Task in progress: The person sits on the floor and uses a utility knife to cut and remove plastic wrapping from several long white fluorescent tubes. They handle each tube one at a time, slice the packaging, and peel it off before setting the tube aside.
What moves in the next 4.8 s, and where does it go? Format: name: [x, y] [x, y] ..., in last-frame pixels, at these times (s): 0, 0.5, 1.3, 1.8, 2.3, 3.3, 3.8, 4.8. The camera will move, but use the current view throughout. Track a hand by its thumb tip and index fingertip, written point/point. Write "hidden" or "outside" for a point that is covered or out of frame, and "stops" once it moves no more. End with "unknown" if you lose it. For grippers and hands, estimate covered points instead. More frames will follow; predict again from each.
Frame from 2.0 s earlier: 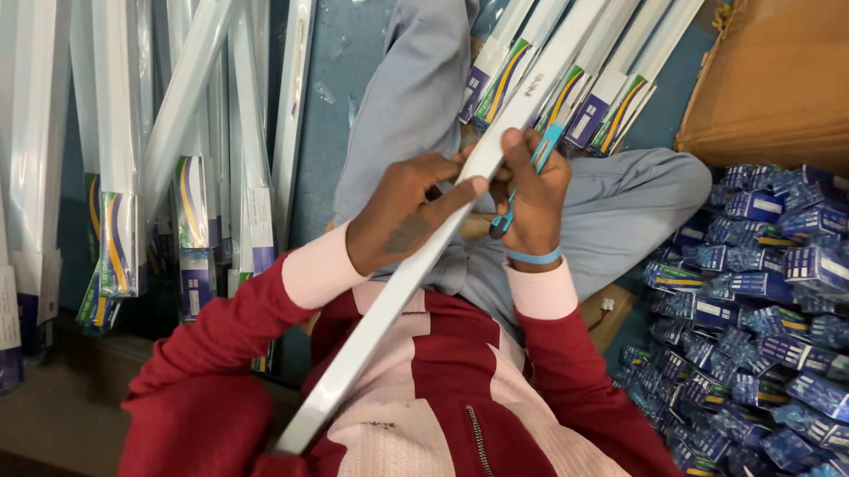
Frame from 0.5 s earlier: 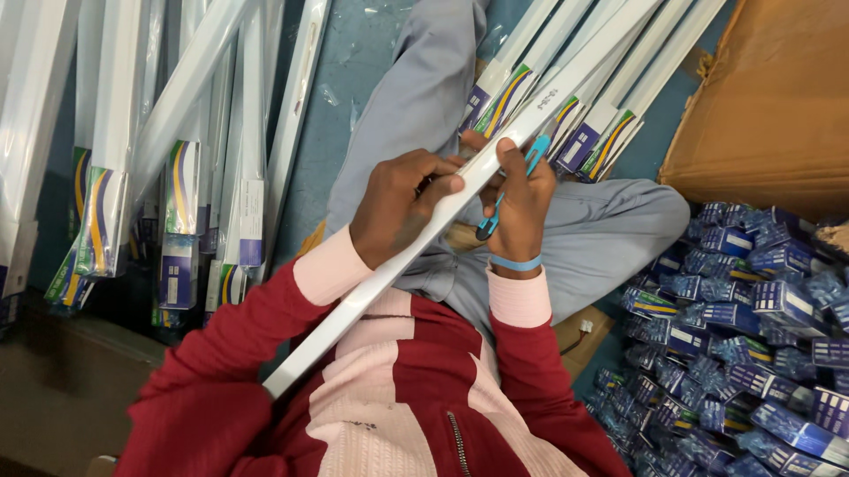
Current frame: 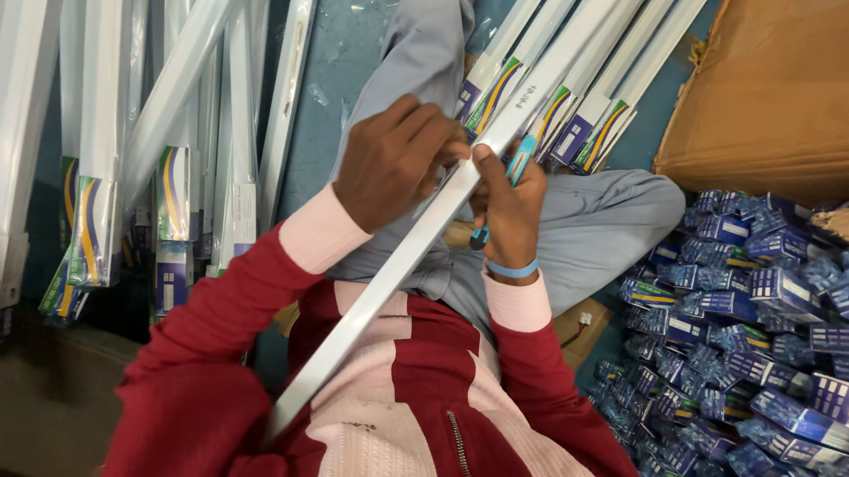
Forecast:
long white tube light in plastic sleeve: [501, 133] [482, 136] [486, 151] [510, 185] [468, 169] [472, 177] [480, 184] [483, 184]
blue utility knife: [505, 188] [491, 193] [508, 186] [489, 242] [508, 238] [486, 242] [513, 204] [484, 226]
left hand: [454, 148]/[447, 143] [409, 112]/[418, 125] [441, 248]/[429, 179] [482, 246]/[478, 186] [437, 224]/[446, 176] [438, 222]/[457, 188] [445, 231]/[462, 197] [448, 232]/[465, 198]
right hand: [481, 148]/[479, 148] [469, 154]/[458, 150] [506, 145]/[478, 138] [490, 206]/[479, 166] [516, 240]/[507, 214] [500, 252]/[469, 216] [537, 222]/[509, 179] [495, 232]/[487, 216]

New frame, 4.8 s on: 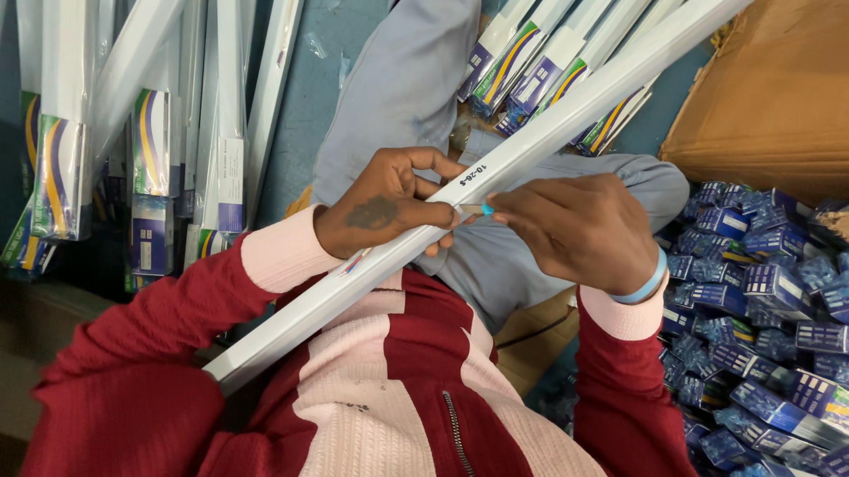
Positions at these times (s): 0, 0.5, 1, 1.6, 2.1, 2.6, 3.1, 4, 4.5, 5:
long white tube light in plastic sleeve: [495, 167] [497, 168] [499, 165] [503, 171] [504, 170] [510, 181] [516, 164] [552, 158] [540, 154] [597, 96]
blue utility knife: [494, 212] [523, 188] [515, 216] [502, 220] [504, 219] [556, 188] [519, 212] [553, 216] [685, 197] [501, 203]
left hand: [455, 216]/[473, 181] [455, 216]/[473, 181] [454, 210]/[473, 178] [459, 216]/[478, 182] [458, 215]/[477, 181] [457, 223]/[478, 190] [464, 219]/[482, 187] [489, 216]/[504, 170] [481, 207]/[490, 167] [592, 65]/[592, 17]
right hand: [505, 219]/[499, 201] [537, 187]/[527, 179] [531, 222]/[519, 202] [518, 226]/[506, 211] [525, 222]/[509, 208] [567, 193]/[564, 181] [497, 192]/[512, 177] [519, 183]/[526, 189] [641, 169]/[695, 162] [457, 196]/[482, 163]

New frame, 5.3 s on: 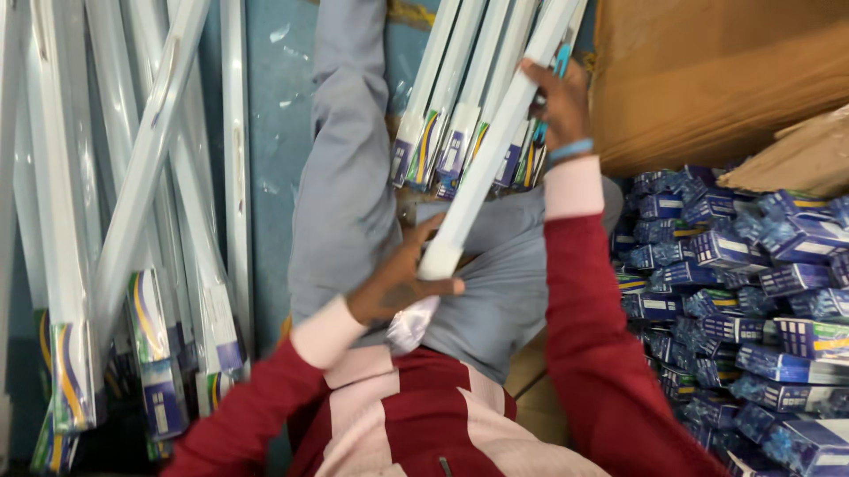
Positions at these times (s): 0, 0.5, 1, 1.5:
long white tube light in plastic sleeve: [511, 113] [562, 51] [520, 50] [458, 47]
blue utility knife: [554, 77] [539, 139] [520, 112] [322, 336]
left hand: [459, 284]/[448, 214] [515, 204]/[503, 162] [293, 337]/[288, 332] [319, 367]/[312, 359]
right hand: [523, 64]/[527, 58] [502, 145]/[512, 127] [482, 100]/[522, 85] [304, 342]/[307, 330]

